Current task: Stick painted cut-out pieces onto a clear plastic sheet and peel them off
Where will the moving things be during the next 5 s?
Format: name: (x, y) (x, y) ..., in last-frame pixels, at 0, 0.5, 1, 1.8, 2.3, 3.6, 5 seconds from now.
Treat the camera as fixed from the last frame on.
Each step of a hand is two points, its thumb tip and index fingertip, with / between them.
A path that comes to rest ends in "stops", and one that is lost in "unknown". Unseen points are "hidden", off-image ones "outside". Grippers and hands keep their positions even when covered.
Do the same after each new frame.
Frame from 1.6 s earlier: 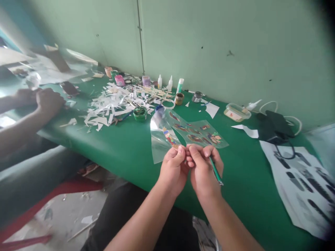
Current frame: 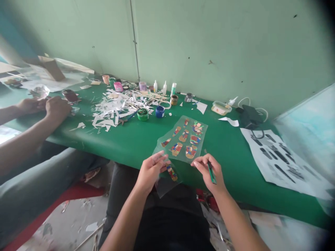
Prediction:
green craft knife: (210, 170) (207, 169) (206, 172) (207, 169) (205, 169) (206, 170) (188, 179)
large clear plastic sheet with painted cut-outs: (182, 145) (180, 142) (181, 143) (180, 139) (180, 139) (180, 140) (183, 137)
left hand: (167, 160)/(164, 152) (164, 161)/(163, 153) (160, 153)/(163, 152) (162, 155)/(165, 151) (163, 154)/(164, 151) (164, 156)/(162, 149) (195, 185)/(193, 165)
right hand: (196, 162)/(205, 167) (195, 161)/(204, 166) (193, 163)/(201, 168) (196, 160)/(199, 163) (196, 160)/(197, 163) (194, 161)/(199, 165) (191, 167)/(186, 160)

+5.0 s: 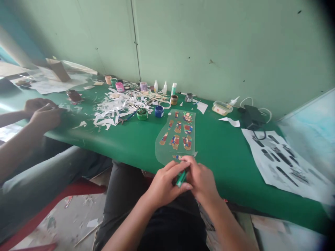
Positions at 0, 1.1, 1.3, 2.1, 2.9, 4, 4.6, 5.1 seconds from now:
green craft knife: (182, 178) (171, 149) (171, 150) (171, 152) (174, 145) (177, 146) (175, 146) (174, 147)
large clear plastic sheet with painted cut-outs: (178, 136) (192, 135) stops
left hand: (189, 184)/(188, 164) (170, 148)/(171, 150) (169, 149)/(170, 151) (171, 151)/(171, 153) (179, 143)/(181, 149) (183, 143)/(181, 148) (181, 143)/(180, 148) (179, 143)/(180, 149)
right hand: (186, 166)/(182, 159) (195, 164)/(194, 163) (195, 165)/(194, 164) (195, 165)/(193, 165) (191, 164)/(192, 161) stops

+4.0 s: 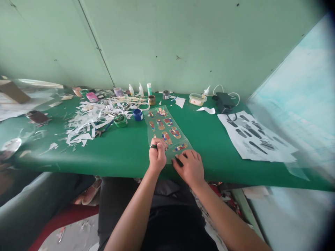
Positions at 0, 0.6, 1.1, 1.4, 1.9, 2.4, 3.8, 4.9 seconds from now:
green craft knife: (156, 146) (153, 146) (152, 148) (153, 151) (149, 153) (145, 157) (155, 160) hidden
small clear plastic piece with one painted cut-out: hidden hidden hidden hidden hidden hidden (182, 150) (195, 163)
left hand: (159, 142)/(161, 147) (158, 143)/(160, 147) (156, 143)/(159, 148) (157, 146)/(159, 151) (153, 148)/(155, 152) (148, 152)/(151, 156) (152, 163)/(160, 155) (153, 165)/(159, 155)
right hand: (175, 159)/(177, 157) (175, 159)/(177, 157) (175, 159)/(177, 157) (175, 159)/(177, 157) (175, 159)/(177, 158) (175, 159)/(177, 159) (174, 165)/(177, 159) (204, 176)/(197, 168)

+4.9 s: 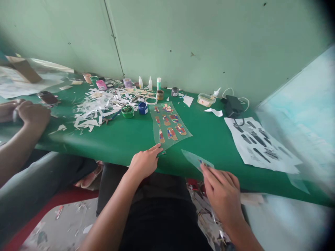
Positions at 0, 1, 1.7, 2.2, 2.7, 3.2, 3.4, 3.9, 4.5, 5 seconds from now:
green craft knife: hidden (155, 135) (178, 180) (166, 170) (149, 155) (162, 163) (158, 151) (133, 143) (141, 146) (146, 143)
large clear plastic sheet with painted cut-outs: (169, 124) (177, 120) stops
small clear plastic piece with one painted cut-out: (199, 161) (204, 143) (209, 144) (209, 144) (203, 141) (203, 151) (179, 144) (134, 128) (141, 137) (147, 135)
left hand: (156, 158)/(162, 149) (154, 140)/(155, 130) (174, 181)/(178, 176) (167, 172)/(171, 170) (153, 159)/(156, 165) (163, 166)/(168, 165) (155, 155)/(164, 153) (135, 139)/(146, 141) (139, 147)/(148, 148) (144, 145)/(149, 141)
right hand: (205, 174)/(200, 166) (216, 157)/(209, 145) (197, 171)/(192, 165) (172, 179)/(170, 188) (208, 139)/(210, 134) (211, 148)/(206, 143) (186, 140)/(181, 136) (156, 136)/(150, 130) (162, 145)/(153, 138) (165, 144)/(158, 138)

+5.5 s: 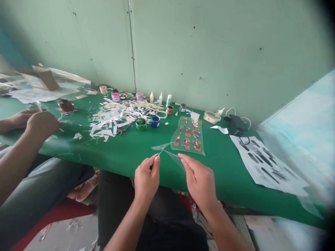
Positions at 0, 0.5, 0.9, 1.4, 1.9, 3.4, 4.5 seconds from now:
green craft knife: (157, 156) (149, 146) (165, 166) (168, 161) (168, 162) hidden (137, 130)
small clear plastic piece with one painted cut-out: (174, 156) (191, 147) (183, 146) (186, 141) (180, 145) (161, 152) (175, 146)
left hand: (158, 157)/(160, 156) (152, 149)/(153, 147) (175, 163)/(173, 158) (168, 162)/(170, 155) (167, 164)/(169, 157) (157, 159)/(164, 163) (143, 129)/(144, 130)
right hand: (186, 161)/(177, 155) (199, 145)/(194, 146) (188, 147)/(185, 149) (183, 151)/(181, 157) (178, 154)/(179, 164) (161, 167)/(167, 179) (171, 156)/(172, 158)

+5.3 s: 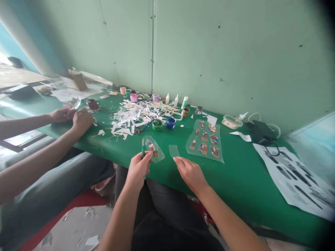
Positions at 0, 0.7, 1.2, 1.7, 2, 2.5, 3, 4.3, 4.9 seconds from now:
green craft knife: (143, 151) (160, 154) (165, 155) (180, 172) (178, 172) (177, 176) (177, 175) (171, 170) (154, 160)
small clear plastic piece with one painted cut-out: (153, 149) (168, 151) (181, 155) (190, 150) (187, 147) (187, 148) (188, 149) (181, 159) (170, 169)
left hand: (153, 151)/(150, 158) (169, 154)/(167, 159) (180, 160)/(176, 159) (179, 175)/(185, 169) (177, 175)/(183, 169) (177, 178)/(184, 172) (177, 178)/(183, 172) (171, 173)/(177, 170) (154, 163)/(159, 160)

